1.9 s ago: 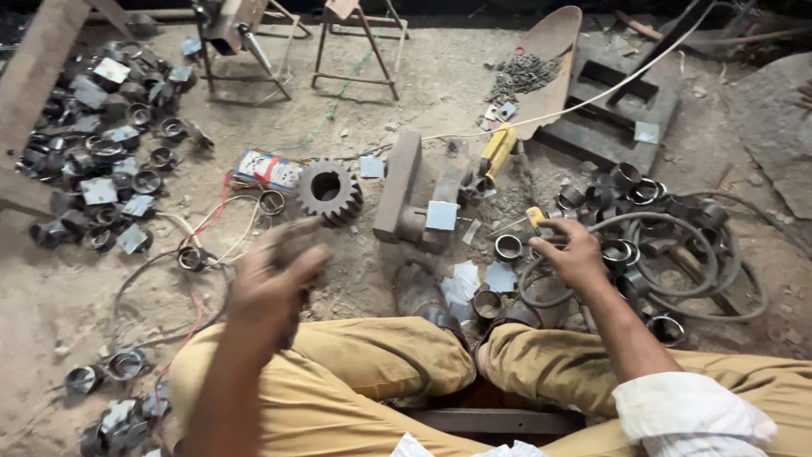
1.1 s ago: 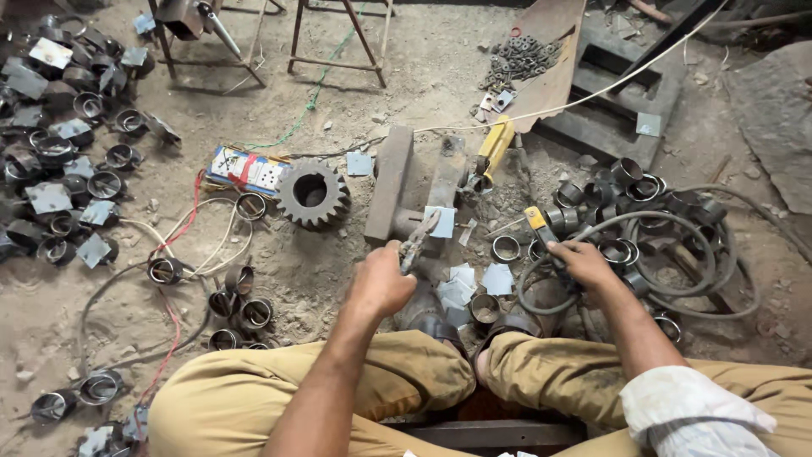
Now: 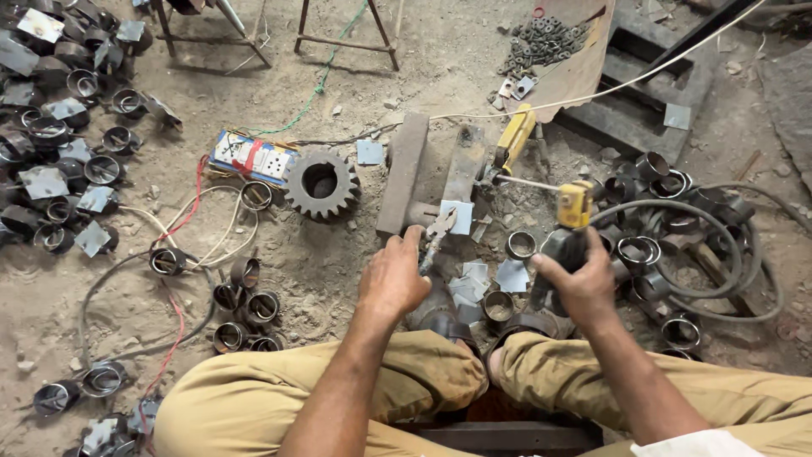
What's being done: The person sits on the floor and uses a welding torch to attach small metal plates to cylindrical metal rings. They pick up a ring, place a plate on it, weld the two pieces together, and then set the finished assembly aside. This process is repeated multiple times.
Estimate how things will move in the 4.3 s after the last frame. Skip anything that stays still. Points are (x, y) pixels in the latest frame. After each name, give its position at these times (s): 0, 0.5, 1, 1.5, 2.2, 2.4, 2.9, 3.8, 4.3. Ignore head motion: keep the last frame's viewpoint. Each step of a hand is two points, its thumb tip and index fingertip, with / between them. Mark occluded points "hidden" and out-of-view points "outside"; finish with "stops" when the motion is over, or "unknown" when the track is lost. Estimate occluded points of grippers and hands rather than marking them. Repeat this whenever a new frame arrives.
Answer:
yellow and black welding electrode holder: (568, 235) (547, 237) (538, 237) (526, 235) (523, 238) (521, 240) (519, 239) (520, 241) (529, 237)
left hand: (417, 279)/(416, 230) (430, 285)/(420, 230) (434, 286)/(422, 232) (434, 283)/(429, 235) (433, 285)/(425, 236) (434, 286)/(426, 235) (431, 281)/(425, 245) (426, 285)/(422, 255) (434, 286)/(429, 238)
right hand: (536, 259)/(561, 237) (517, 261)/(540, 239) (509, 265)/(532, 240) (496, 261)/(522, 242) (495, 265)/(519, 245) (494, 266)/(517, 244) (495, 270)/(519, 252) (495, 269)/(518, 251) (499, 264)/(525, 239)

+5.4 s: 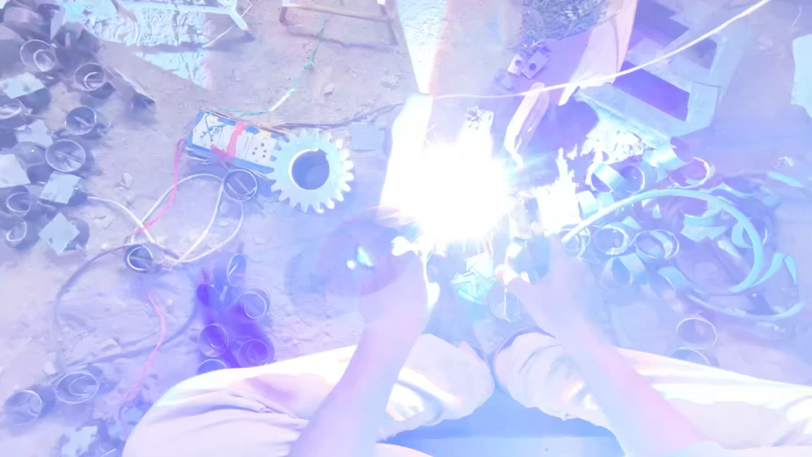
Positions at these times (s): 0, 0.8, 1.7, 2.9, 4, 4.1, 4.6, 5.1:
yellow and black welding electrode holder: (535, 241) (531, 238) (536, 241) (567, 244) (549, 268) (548, 269) (575, 262) (565, 268)
left hand: (422, 273)/(418, 255) (431, 284)/(427, 238) (437, 289)/(431, 236) (438, 288)/(432, 234) (442, 285)/(439, 237) (444, 276)/(441, 231) (442, 290)/(436, 240) (443, 297)/(434, 246)
right hand: (500, 271)/(525, 254) (502, 270)/(527, 246) (506, 270)/(531, 245) (530, 273)/(557, 254) (520, 299)/(541, 285) (521, 301)/(541, 288) (537, 282)/(563, 265) (530, 290)/(555, 263)

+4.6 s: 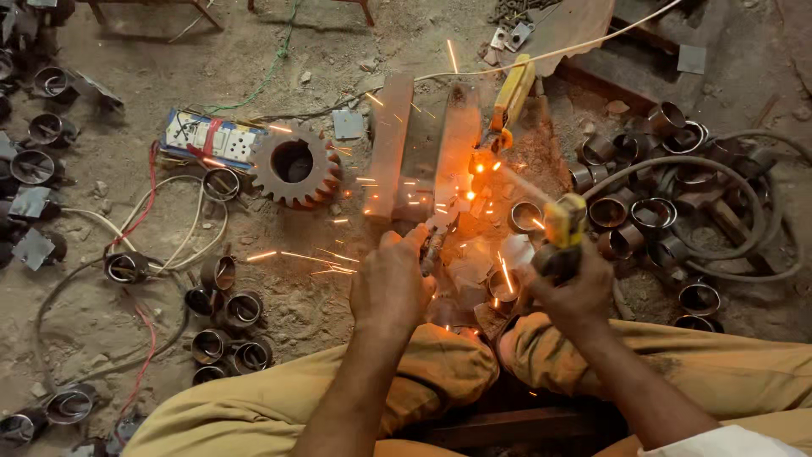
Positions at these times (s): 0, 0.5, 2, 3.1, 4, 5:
metal pliers: (430, 246) (430, 244) hidden (414, 251) (410, 249) (418, 246)
yellow and black welding electrode holder: (561, 245) (551, 252) (508, 243) (533, 265) (532, 263) (555, 252)
left hand: (428, 282)/(420, 232) (429, 290)/(417, 239) (426, 272)/(412, 264) (416, 292)/(401, 246) (407, 259)/(395, 248) (418, 288)/(404, 242)
right hand: (524, 267)/(549, 248) (517, 276)/(540, 247) (486, 276)/(509, 252) (509, 293)/(526, 263) (519, 303)/(529, 288) (522, 276)/(548, 250)

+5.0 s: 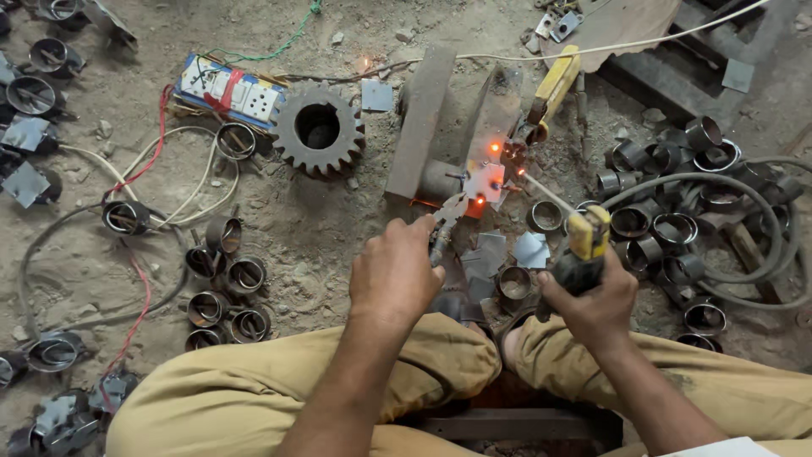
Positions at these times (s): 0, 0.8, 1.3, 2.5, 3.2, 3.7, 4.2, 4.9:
metal pliers: (443, 231) (442, 216) (447, 228) (425, 237) (436, 231) (513, 287) (540, 331) (289, 302)
yellow and black welding electrode holder: (581, 254) (592, 241) (569, 244) (541, 247) stops
square metal plate on a ring: (483, 182) (483, 182) (483, 182) (483, 182) (480, 186) (585, 185) (616, 223) (423, 52)
left hand: (438, 274)/(428, 225) (426, 247)/(417, 230) (422, 254)/(417, 241) (416, 247)/(414, 236) (419, 242)/(420, 232) (481, 297)/(486, 277) (492, 349)/(505, 321) (340, 289)/(356, 246)
right hand: (542, 274)/(572, 251) (566, 249)/(598, 237) (564, 233)/(561, 234) (652, 236)/(659, 208) (620, 262)/(621, 236) (628, 260)/(631, 233) (606, 258)/(600, 234) (586, 219)/(577, 211)

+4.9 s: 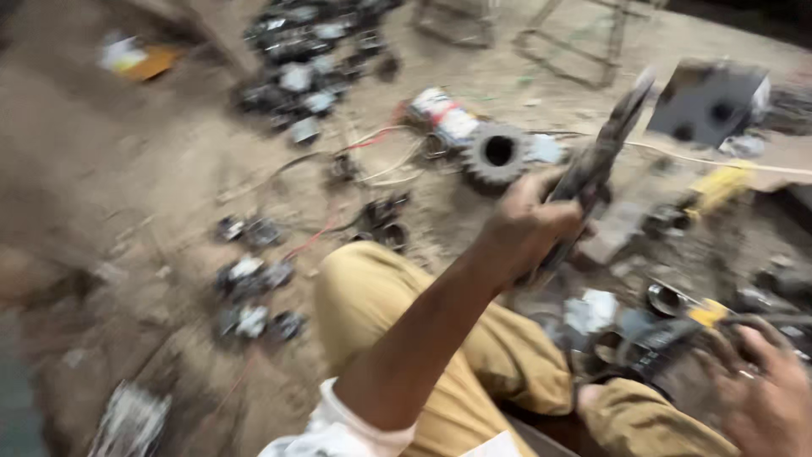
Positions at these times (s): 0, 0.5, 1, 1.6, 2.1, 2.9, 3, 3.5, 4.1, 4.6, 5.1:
metal pliers: (591, 171) (259, 273) (209, 285) (317, 325) (340, 330) (378, 339) (378, 339) (378, 339) hidden hidden hidden
square metal plate on a ring: (704, 104) (288, 196) (288, 252) (288, 252) (288, 252) (288, 252) (288, 252) (288, 252) (288, 252) hidden hidden
metal ring with bolt: hidden hidden hidden hidden hidden (384, 255) (386, 255) (377, 239) (552, 173) (694, 318) (696, 335)
left hand: (573, 213)/(591, 199) (290, 268)/(292, 264) (236, 283)/(240, 283) (322, 328)/(319, 331) (366, 334)/(360, 332) (385, 271)/(378, 259) (392, 269)/(385, 257) (381, 247)/(377, 245) (544, 197)/(548, 191) (658, 302)/(667, 312) (682, 348)/(688, 307)

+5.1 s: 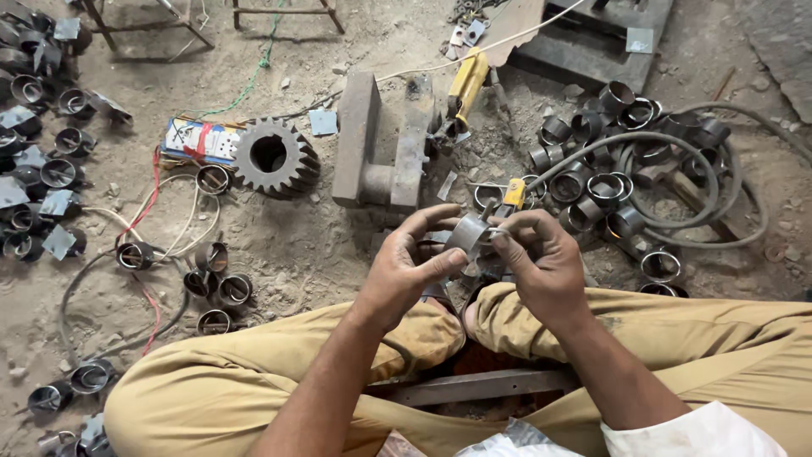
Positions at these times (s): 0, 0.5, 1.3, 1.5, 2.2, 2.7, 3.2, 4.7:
metal ring with bolt: (471, 237) (459, 246) (471, 252) (468, 247) (470, 251) (469, 256) (470, 249) (474, 245)
left hand: (463, 259)/(459, 213) (473, 288)/(456, 210) (470, 281)/(474, 223) (461, 279)/(463, 218) (464, 288)/(462, 217) (467, 291)/(461, 221) (466, 290)/(463, 222) (463, 248)/(460, 221)
right hand: (499, 237)/(499, 230) (487, 271)/(490, 253) (493, 254)/(483, 236) (494, 250)/(485, 234) (491, 249)/(495, 222) (488, 252)/(495, 218) (488, 252)/(493, 215) (470, 290)/(479, 213)

